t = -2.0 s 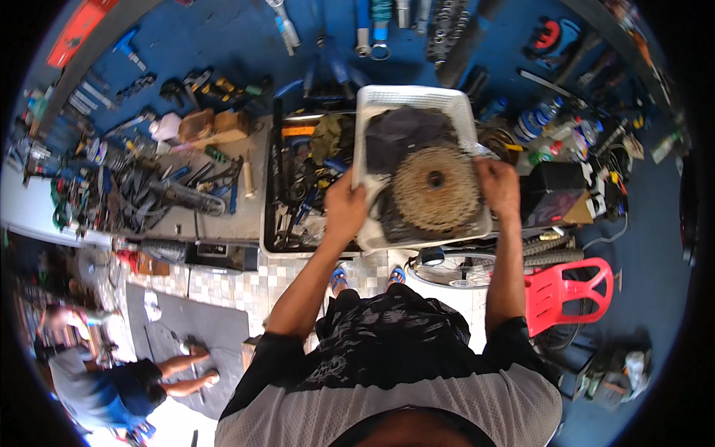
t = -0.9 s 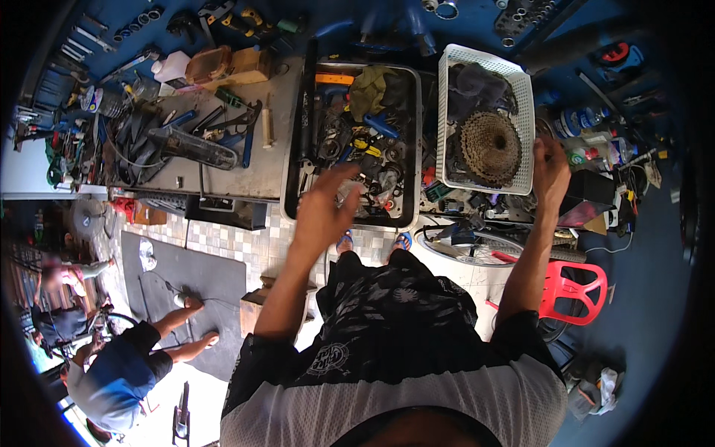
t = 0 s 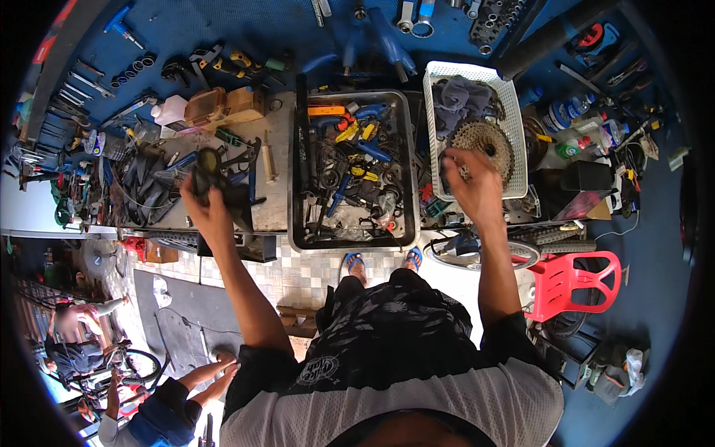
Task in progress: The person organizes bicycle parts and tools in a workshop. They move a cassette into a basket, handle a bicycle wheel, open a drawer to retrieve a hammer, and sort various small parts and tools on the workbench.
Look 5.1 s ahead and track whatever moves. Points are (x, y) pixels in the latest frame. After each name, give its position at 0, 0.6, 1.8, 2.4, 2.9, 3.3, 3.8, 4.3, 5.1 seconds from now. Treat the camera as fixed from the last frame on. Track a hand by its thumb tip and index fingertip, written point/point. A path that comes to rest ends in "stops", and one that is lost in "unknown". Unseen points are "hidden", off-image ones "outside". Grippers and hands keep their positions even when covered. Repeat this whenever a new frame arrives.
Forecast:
olive green rag: (217, 184) (284, 240) (274, 253) (271, 259) (271, 255) (272, 256) (273, 259) (280, 249) (290, 246)
long black bicycle tube: (303, 134) (303, 134) (348, 132) (357, 146) (359, 154) (378, 263) (389, 235) (376, 230) (395, 252)
flat orange tool: (325, 111) (318, 113) hidden hidden hidden (367, 132) stops
left hand: (215, 187)/(198, 173) (281, 246)/(268, 224) (270, 257)/(261, 239) (269, 260)/(259, 243) (269, 256)/(259, 238) (269, 258)/(262, 240) (269, 261)/(260, 242) (275, 251)/(268, 232) (284, 248)/(283, 228)
right hand: (450, 162)/(451, 152) (330, 134)/(332, 113) (350, 135)/(354, 109) (359, 152)/(359, 125) (366, 158)/(363, 130) (397, 265)/(377, 237) (404, 238)/(390, 206) (378, 239)/(379, 202) (398, 263)/(405, 221)

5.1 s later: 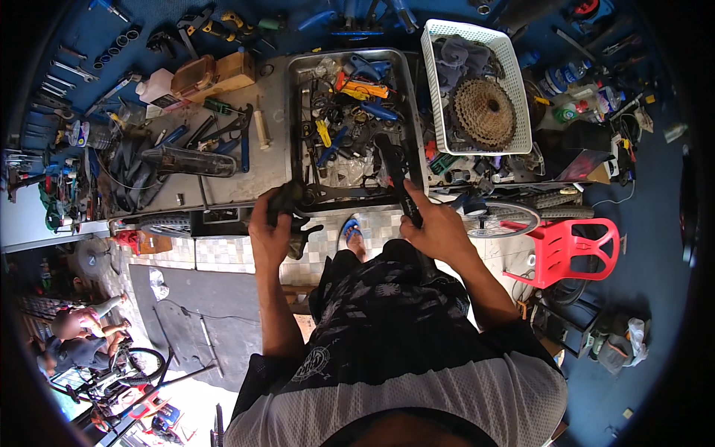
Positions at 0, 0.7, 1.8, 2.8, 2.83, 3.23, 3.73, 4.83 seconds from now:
olive green rag: (290, 210) (309, 193) (322, 190) (337, 191) (335, 190) (333, 186) (330, 197) (300, 188)
long black bicycle tube: (407, 206) (446, 222) (439, 229) (438, 231) (439, 229) (450, 215) (437, 197) (353, 143)
blue T-handle hex key: (378, 111) (378, 111) (378, 111) (378, 111) (378, 111) (361, 147) (333, 157) (281, 120)
left hand: (283, 214)/(281, 193) (312, 156)/(304, 148) (331, 160)/(340, 148) (342, 163)/(359, 141) (345, 156)/(363, 131) (345, 155)/(359, 131) (324, 174)/(325, 150) (269, 130)/(289, 119)
right hand: (406, 222)/(411, 178) (447, 242)/(451, 199) (441, 241)/(433, 201) (435, 254)/(429, 211) (437, 252)/(431, 210) (447, 236)/(445, 195) (433, 211)/(430, 169) (363, 126)/(366, 108)

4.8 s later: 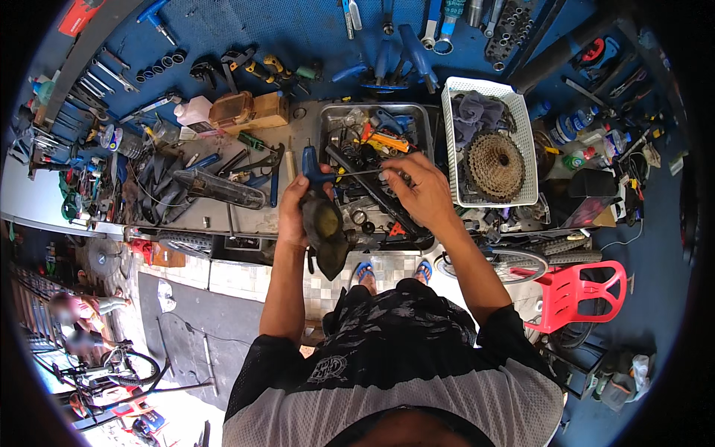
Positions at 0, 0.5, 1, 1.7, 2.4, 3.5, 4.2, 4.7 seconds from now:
olive green rag: (325, 229) (381, 200) (377, 209) (349, 231) (345, 234) (331, 247) (338, 244) (341, 245)
blue T-handle hex key: (313, 168) (366, 163) (442, 139) (435, 78) (430, 80) hidden hidden hidden
blue T-handle hex key: (389, 121) (389, 121) (389, 121) (389, 121) (385, 120) (427, 56) (426, 75) (426, 75)
left hand: (302, 176)/(320, 167) (376, 172)/(372, 158) (374, 174)/(365, 143) (337, 207)/(334, 188) (333, 206)/(332, 195) (314, 219)/(314, 212) (325, 217)/(326, 211) (330, 217)/(330, 211)
right hand: (384, 179)/(388, 162) (399, 210)/(414, 178) (440, 153)/(452, 138) (431, 84)/(445, 70) (390, 129)/(396, 115) (418, 50)/(428, 40) (411, 121)/(411, 112) (402, 127)/(407, 103)

